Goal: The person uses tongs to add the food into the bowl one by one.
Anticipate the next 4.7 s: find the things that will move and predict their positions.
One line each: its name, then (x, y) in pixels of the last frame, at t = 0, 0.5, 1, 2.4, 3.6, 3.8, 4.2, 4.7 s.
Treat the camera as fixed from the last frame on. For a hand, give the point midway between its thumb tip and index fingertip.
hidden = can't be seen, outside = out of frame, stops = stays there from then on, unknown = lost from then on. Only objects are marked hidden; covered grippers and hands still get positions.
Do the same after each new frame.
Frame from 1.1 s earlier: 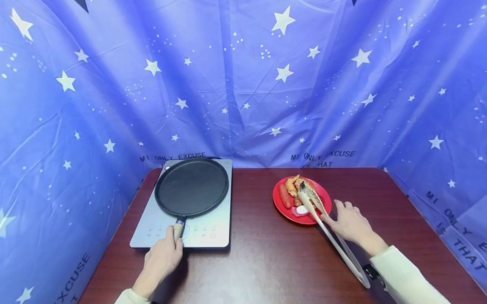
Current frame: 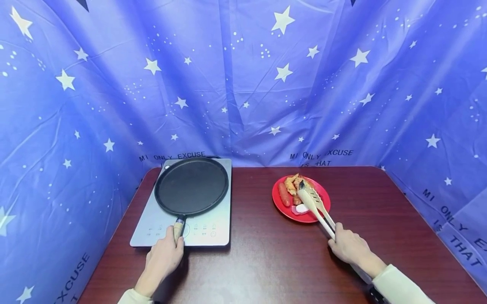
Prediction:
metal tongs with cream tips: (330, 229) (333, 223) (335, 217) (333, 206) (332, 202) (332, 201) (328, 199) (315, 197)
right hand: (343, 239) (346, 232) (346, 216) (344, 213) (342, 211) (341, 209) (336, 206) (323, 203)

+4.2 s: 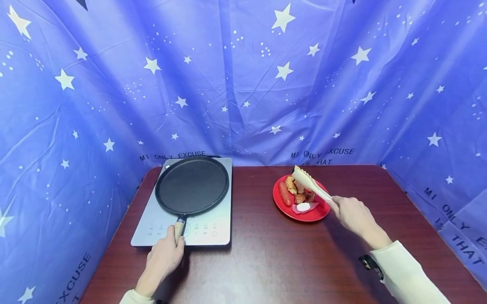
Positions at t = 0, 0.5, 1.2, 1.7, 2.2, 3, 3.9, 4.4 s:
metal tongs with cream tips: (329, 198) (316, 196) (284, 192) (263, 196) (244, 199) (225, 201) (218, 201) (216, 199)
right hand: (337, 205) (324, 202) (293, 200) (271, 202) (252, 205) (233, 207) (226, 206) (224, 204)

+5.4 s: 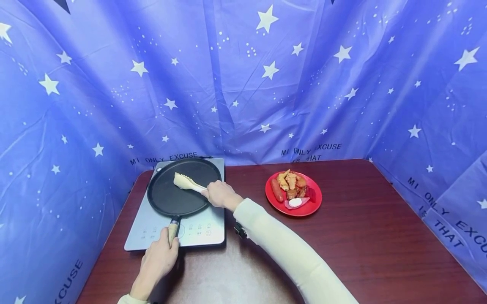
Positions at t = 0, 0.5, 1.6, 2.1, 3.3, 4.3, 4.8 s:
metal tongs with cream tips: (204, 191) (200, 190) (199, 186) (203, 182) (250, 176) (294, 188) (301, 197)
right hand: (212, 196) (209, 195) (207, 191) (210, 187) (256, 174) (300, 187) (309, 197)

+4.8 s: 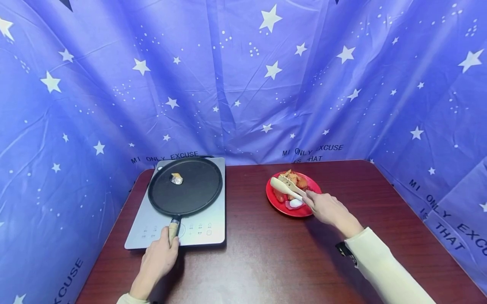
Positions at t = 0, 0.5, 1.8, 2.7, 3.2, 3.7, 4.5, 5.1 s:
metal tongs with cream tips: (303, 198) (302, 203) (303, 207) (306, 199) (298, 193) (278, 187) (249, 188) (238, 193)
red sausage: (279, 195) (279, 195) (276, 190) (279, 177) (269, 169) (247, 162) (219, 167) (209, 174)
right hand: (311, 198) (310, 206) (314, 213) (317, 206) (305, 200) (286, 194) (259, 196) (248, 200)

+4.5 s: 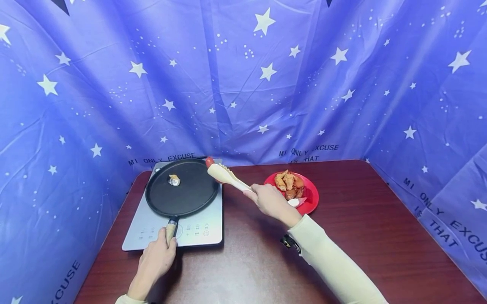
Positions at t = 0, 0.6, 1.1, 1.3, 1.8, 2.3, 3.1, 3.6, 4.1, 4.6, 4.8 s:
metal tongs with cream tips: (245, 188) (235, 193) (227, 196) (227, 196) (223, 198) (220, 198) (219, 195) (218, 193) (215, 190) stops
red sausage: (215, 167) (205, 174) (199, 180) (199, 181) (196, 183) (193, 182) (193, 179) (193, 178) (191, 176) stops
right hand: (255, 195) (245, 200) (237, 203) (237, 204) (232, 204) (228, 204) (227, 200) (226, 198) (224, 196) stops

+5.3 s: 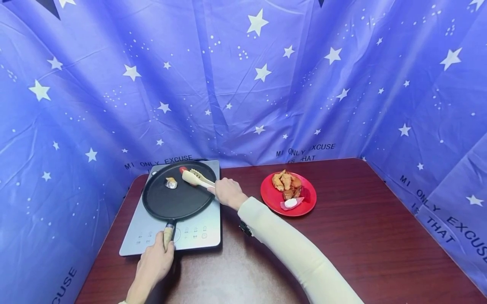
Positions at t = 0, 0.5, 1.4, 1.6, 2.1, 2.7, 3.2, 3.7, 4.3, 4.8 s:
metal tongs with cream tips: (212, 187) (211, 185) (209, 184) (209, 184) (209, 184) (213, 179) (228, 177) (253, 175) (279, 176) (303, 180)
right hand: (219, 192) (219, 190) (216, 188) (215, 188) (215, 188) (219, 183) (235, 179) (260, 178) (286, 179) (311, 184)

